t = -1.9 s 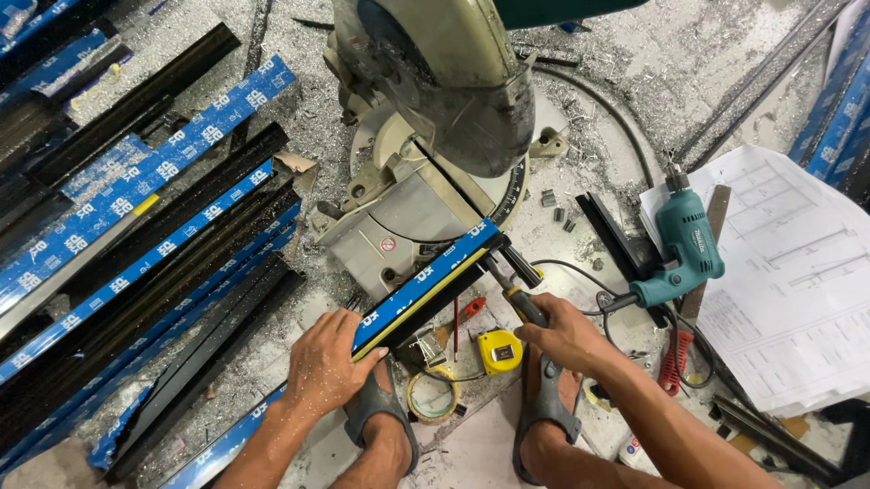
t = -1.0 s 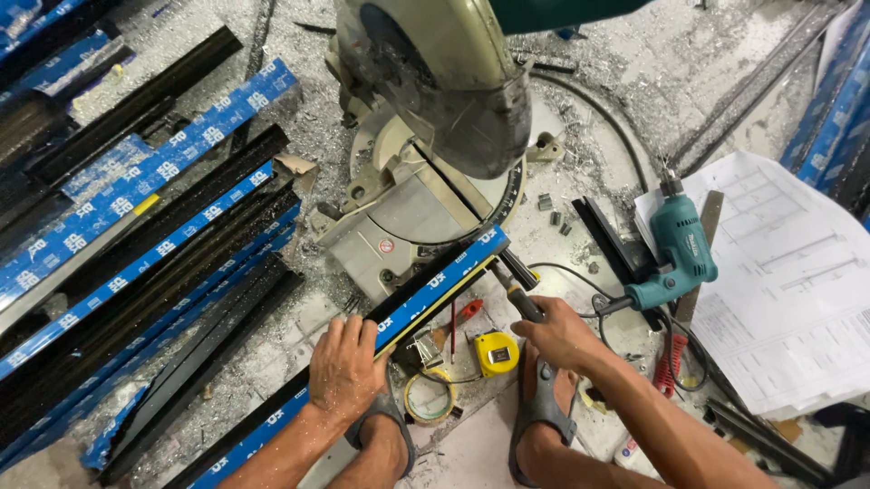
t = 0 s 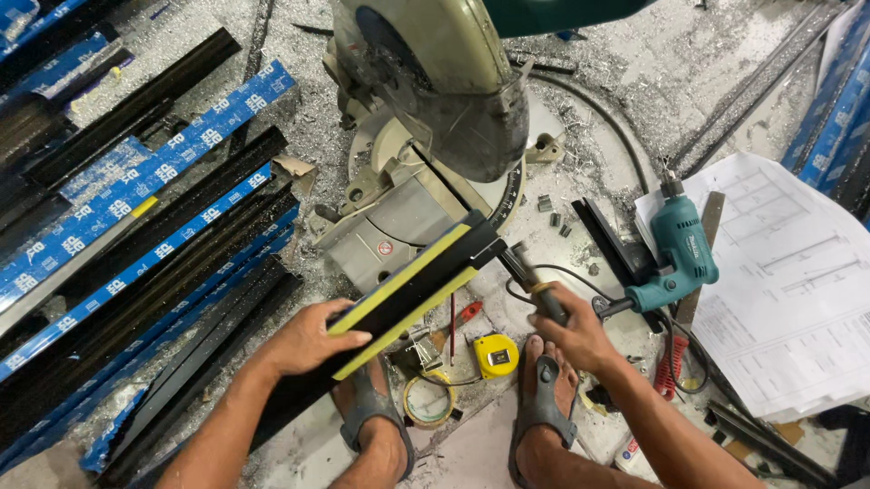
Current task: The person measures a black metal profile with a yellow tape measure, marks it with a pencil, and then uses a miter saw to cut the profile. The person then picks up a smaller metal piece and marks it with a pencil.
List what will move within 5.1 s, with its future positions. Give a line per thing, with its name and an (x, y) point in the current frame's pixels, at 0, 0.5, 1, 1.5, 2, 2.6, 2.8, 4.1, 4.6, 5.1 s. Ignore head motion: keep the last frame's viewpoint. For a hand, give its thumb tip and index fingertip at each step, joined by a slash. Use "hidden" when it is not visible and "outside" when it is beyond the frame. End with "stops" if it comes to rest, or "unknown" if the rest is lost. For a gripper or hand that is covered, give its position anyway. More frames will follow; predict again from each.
long black metal profile with yellow tape: (370, 323) (320, 328) (294, 347) stops
pliers with yellow and black handles: (541, 292) (570, 277) (579, 281) stops
red pencil: (453, 326) (453, 326) (453, 326) (453, 326) (453, 326) (453, 326) (453, 326) (452, 295) (502, 282) (423, 269)
small black metal profile offcut: (415, 353) (415, 353) (415, 353) (445, 279) (414, 249) (416, 255) (415, 254) (410, 251) stops
left hand: (374, 338)/(365, 319) (327, 304)/(319, 320) (384, 321)/(353, 265) (410, 322)/(368, 260) (446, 291)/(401, 221) (440, 275)/(399, 227) (443, 269)/(400, 223) (427, 273)/(392, 221) (426, 275)/(391, 226) (405, 268)/(391, 228)
right hand: (532, 326)/(540, 325) (571, 298)/(585, 294) (439, 379)/(414, 331) (459, 304)/(435, 254) (421, 247)/(407, 215) (436, 229)/(432, 233) (446, 258)/(433, 247) (462, 323)/(451, 317) (462, 269)/(453, 260) (395, 266)/(393, 263)

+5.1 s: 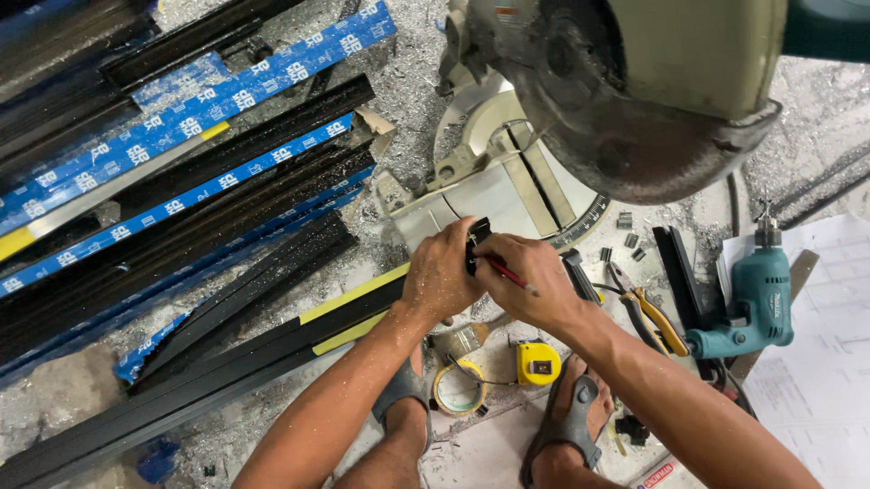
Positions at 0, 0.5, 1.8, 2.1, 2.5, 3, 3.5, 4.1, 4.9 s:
long black metal profile with yellow tape: (347, 315) (347, 315) (347, 315) (366, 302) (396, 273) (408, 240) (402, 229) stops
red pencil: (507, 273) (492, 266) (523, 290) (567, 330) (553, 377) (539, 416) stops
small black metal profile offcut: (477, 242) (474, 235) (484, 253) (567, 275) (573, 322) (574, 340) stops
Makita miter saw with teal handle: (625, 79) (625, 79) (625, 79) (625, 79) (625, 79) (620, 80) (615, 82) (610, 119) (612, 122)
left hand: (479, 262)/(473, 218) (473, 264)/(474, 218) (489, 293)/(460, 217) (387, 352)/(361, 277) (414, 304)/(382, 256) (429, 261)/(378, 227) (420, 261)/(384, 207) stops
right hand: (479, 264)/(477, 258) (470, 261)/(471, 262) (510, 271)/(498, 268) (558, 312)/(549, 307) (577, 332)/(569, 318) unknown

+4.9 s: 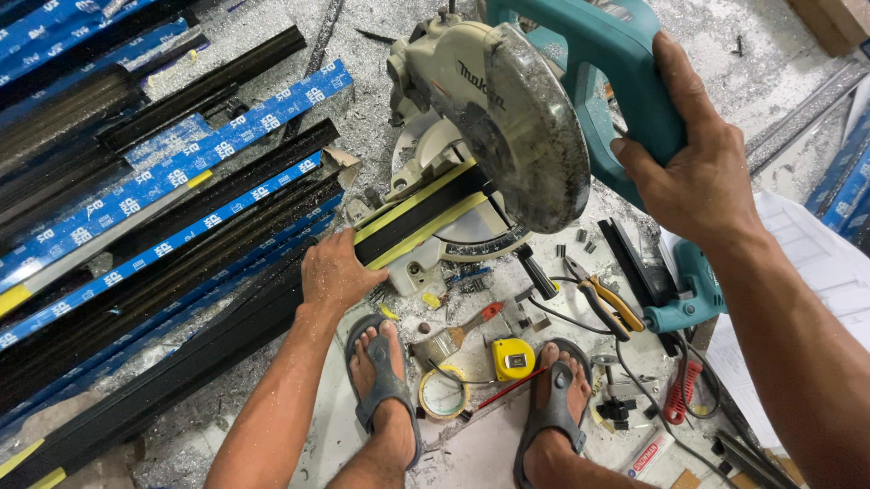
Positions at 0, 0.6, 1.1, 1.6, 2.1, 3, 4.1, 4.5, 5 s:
long black metal profile with yellow tape: (371, 247) (371, 247) (368, 247) (362, 253) (357, 256) stops
left hand: (390, 273)/(350, 230) (390, 272)/(353, 233) (386, 273)/(350, 233) (379, 277)/(343, 232) (376, 281)/(337, 238) (371, 285)/(332, 242) stops

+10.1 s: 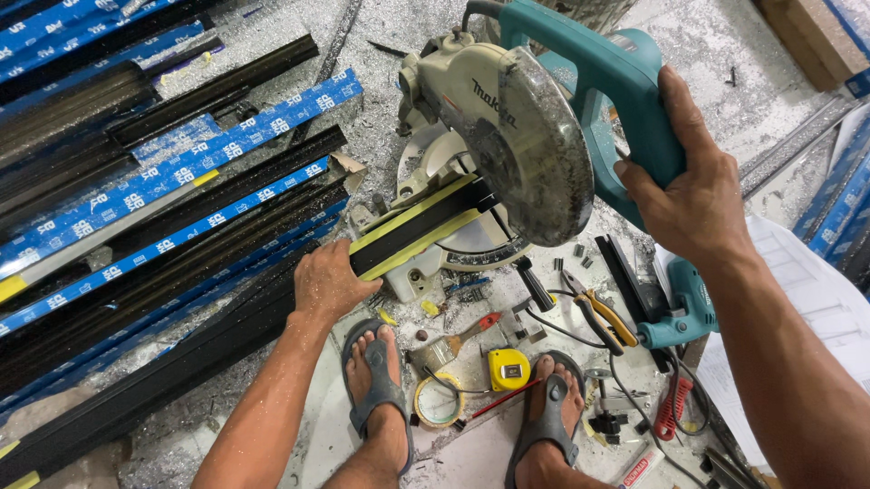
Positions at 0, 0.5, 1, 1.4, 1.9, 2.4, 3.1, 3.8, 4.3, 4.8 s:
long black metal profile with yellow tape: (364, 258) (366, 256) (369, 255) (370, 255) (371, 253) (373, 253) (375, 252) (368, 255) (344, 268) (348, 266)
left hand: (381, 283)/(346, 243) (381, 281)/(348, 241) (385, 280)/(350, 244) (387, 279)/(352, 248) (390, 279)/(352, 241) (392, 279)/(354, 241) (394, 276)/(355, 241) (383, 280)/(349, 237) (365, 292)/(328, 247) (370, 289)/(333, 244)

